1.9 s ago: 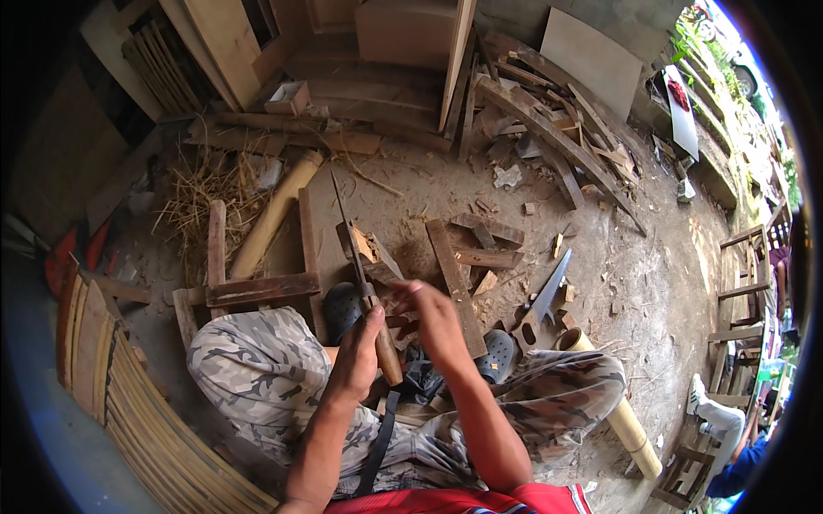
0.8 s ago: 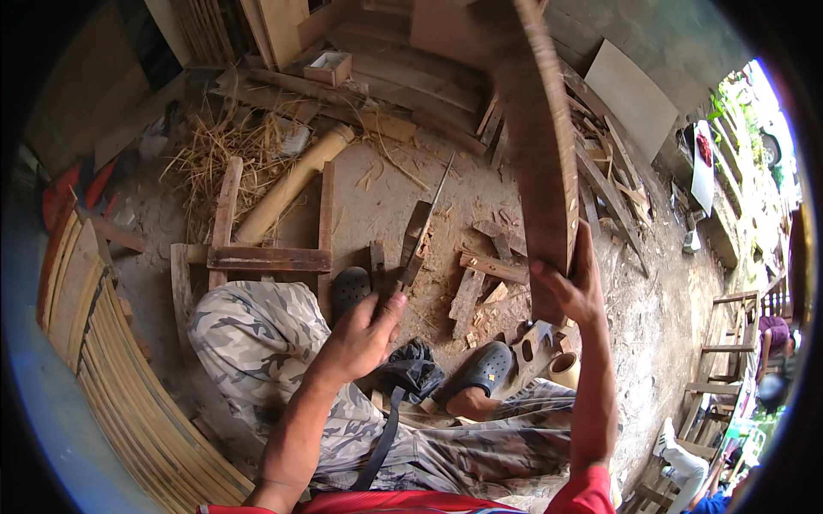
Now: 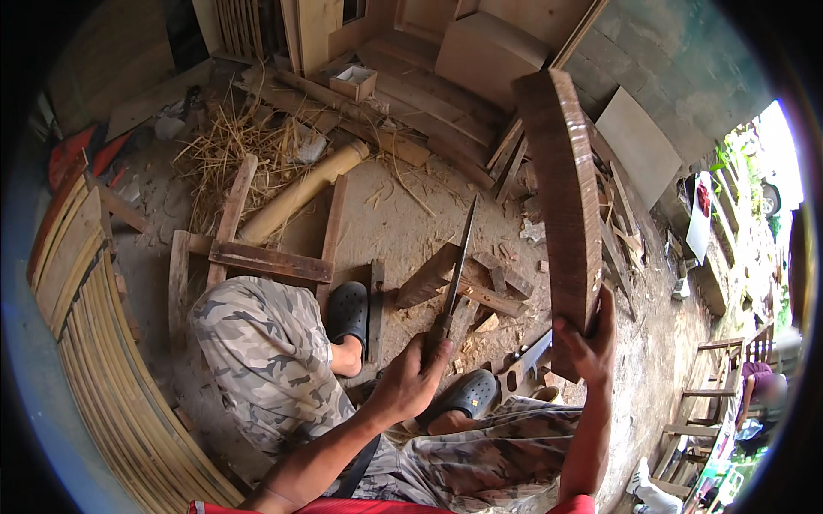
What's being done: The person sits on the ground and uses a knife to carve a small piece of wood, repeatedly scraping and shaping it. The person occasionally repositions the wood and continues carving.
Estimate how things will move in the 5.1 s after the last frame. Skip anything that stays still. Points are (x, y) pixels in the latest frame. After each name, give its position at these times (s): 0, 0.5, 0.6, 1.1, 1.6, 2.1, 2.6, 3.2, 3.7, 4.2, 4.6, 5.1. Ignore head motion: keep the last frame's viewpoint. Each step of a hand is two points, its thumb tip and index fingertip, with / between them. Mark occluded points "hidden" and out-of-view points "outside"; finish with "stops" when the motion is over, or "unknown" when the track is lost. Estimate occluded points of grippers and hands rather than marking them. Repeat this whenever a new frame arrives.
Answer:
long knife with wooden handle: (455, 283) (435, 277) (438, 277) (440, 280) (447, 285) (447, 294) (427, 284) (419, 290) (423, 289) (423, 285) (434, 289) (466, 295)
long dark wooden plank: (570, 218) (550, 201) (565, 185) (562, 178) (554, 195) (536, 227) (509, 228) (493, 257) (491, 302) (472, 319) stops
left hand: (446, 345)/(439, 351) (431, 340)/(435, 341) (432, 340)/(436, 341) (438, 344)/(439, 346) (441, 349)/(434, 359) (440, 356)/(433, 364) (422, 341)/(419, 352) (408, 338)/(408, 347) (414, 341)/(417, 336) (415, 342)/(415, 339) (403, 303)/(387, 284) (405, 251)/(399, 249)
right hand: (559, 322)/(589, 286) (549, 317)/(582, 272) (554, 316)/(585, 267) (560, 315)/(585, 257) (539, 324)/(561, 272) (525, 334)/(552, 286) (524, 316)/(548, 269) (517, 313)/(535, 273) (487, 326)/(506, 320) (441, 315)/(415, 328) (419, 331)/(415, 340) (443, 349)/(448, 349)

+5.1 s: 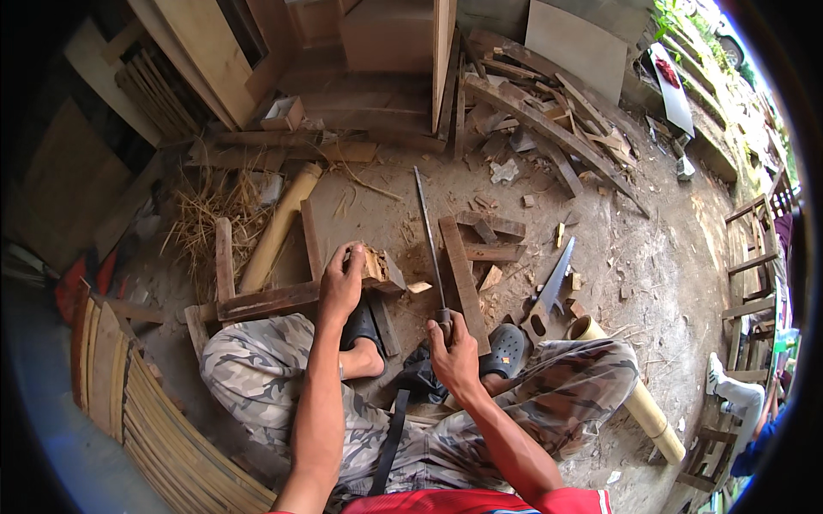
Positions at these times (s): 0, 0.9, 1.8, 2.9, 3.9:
long knife with wooden handle: (435, 263) (392, 272) (375, 270) (393, 294) (372, 292)
left hand: (359, 246)/(360, 247) (345, 292)/(357, 289) (346, 287)/(357, 288) (352, 287)/(362, 287) (343, 284)/(351, 283)
right hand: (429, 323)/(438, 321) (401, 351)/(416, 348) (397, 352)/(409, 341) (408, 351)/(427, 355) (402, 354)/(414, 343)

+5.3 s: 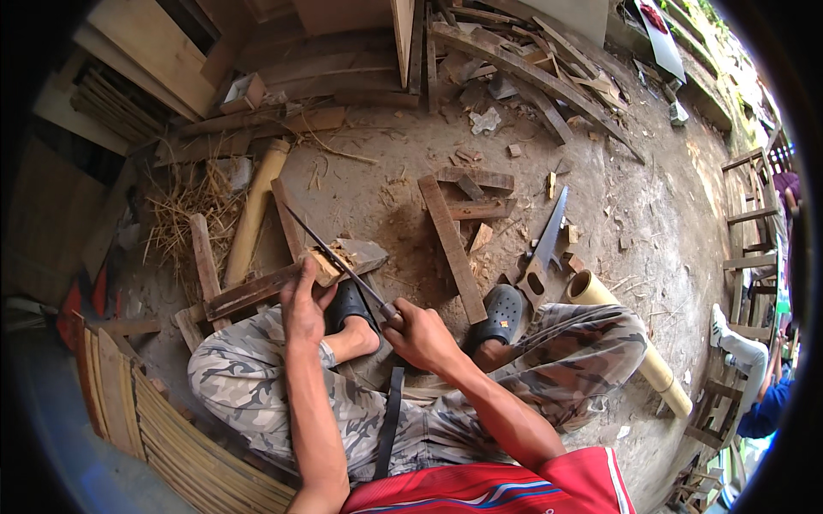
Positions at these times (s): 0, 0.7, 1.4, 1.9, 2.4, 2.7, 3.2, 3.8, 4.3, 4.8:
long knife with wooden handle: (348, 271) (341, 244) (351, 252) (347, 248) (341, 240) (338, 251) (339, 244) (341, 252) (345, 255) (341, 234)
left hand: (307, 262)/(317, 258) (304, 251)/(315, 249) (314, 244)/(326, 240) (309, 242)/(323, 240) (306, 245)/(318, 241) stops
right hand: (388, 324)/(399, 315) (378, 324)/(392, 315) (383, 314)/(399, 307) (376, 310)/(391, 304) (374, 310)/(384, 303) stops

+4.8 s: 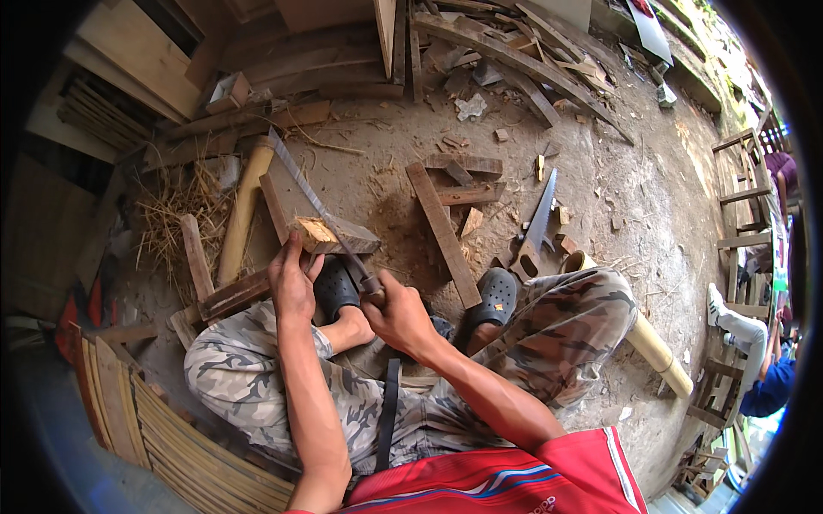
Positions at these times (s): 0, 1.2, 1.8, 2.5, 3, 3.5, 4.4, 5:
long knife with wooden handle: (329, 224) (327, 227) (338, 222) (332, 246) (340, 248) (335, 245) (331, 247) (321, 219)

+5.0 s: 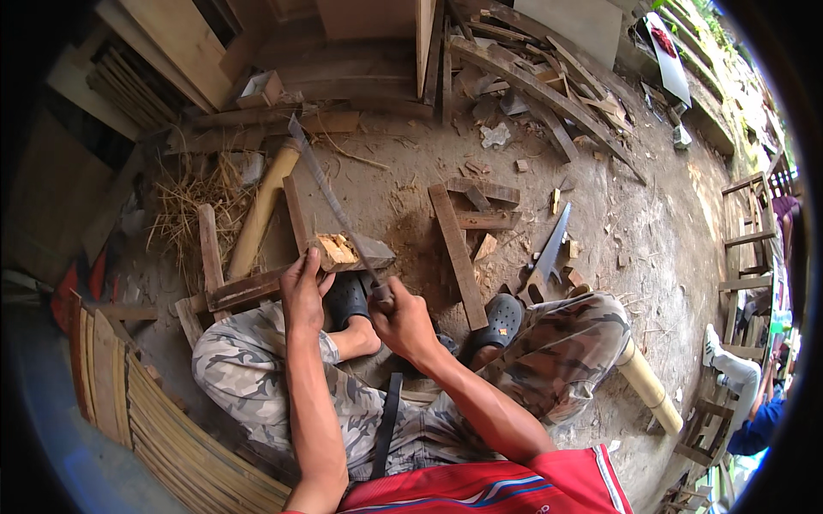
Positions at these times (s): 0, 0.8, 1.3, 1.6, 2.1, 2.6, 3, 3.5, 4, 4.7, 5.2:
long knife with wooden handle: (346, 229) (340, 247) (360, 252) (374, 214) (367, 267) (359, 289) (396, 230) (347, 270) (346, 245) (350, 255) (347, 232)
left hand: (311, 251)/(323, 249) (311, 246)/(321, 243) (318, 248)/(328, 245) (313, 252)/(323, 249) (306, 261)/(316, 259) (290, 272)/(297, 267) (295, 263)/(297, 256) (302, 259)/(313, 255) (304, 255)/(317, 251) (315, 247)/(325, 245) (315, 246)/(326, 244)
right hand: (372, 310)/(384, 302) (378, 304)/(383, 292) (378, 309)/(390, 305) (381, 295)/(397, 293) (373, 315)/(382, 318) (375, 326)/(389, 317) (393, 298)/(411, 293) (373, 326)/(391, 321) (377, 320)/(389, 311) (374, 318)/(388, 312) (378, 313)/(388, 304)

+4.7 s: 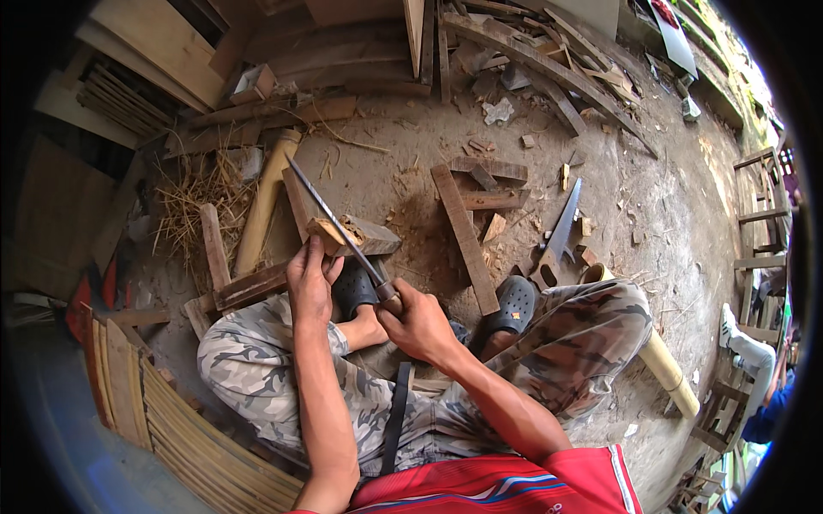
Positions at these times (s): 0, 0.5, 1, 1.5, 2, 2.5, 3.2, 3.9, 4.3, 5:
long knife with wooden handle: (350, 243) (346, 219) (363, 236) (358, 252) (351, 214) (347, 239) (347, 228) (349, 230) (355, 235) (357, 236)
right hand: (378, 307)/(393, 300) (382, 302)/(393, 291) (386, 297)/(399, 291) (391, 306)/(401, 299) (382, 293)/(394, 284) (381, 292)/(391, 285) (378, 287)/(393, 281) (386, 288)/(397, 286) (384, 294)/(399, 292) (380, 300)/(392, 299)

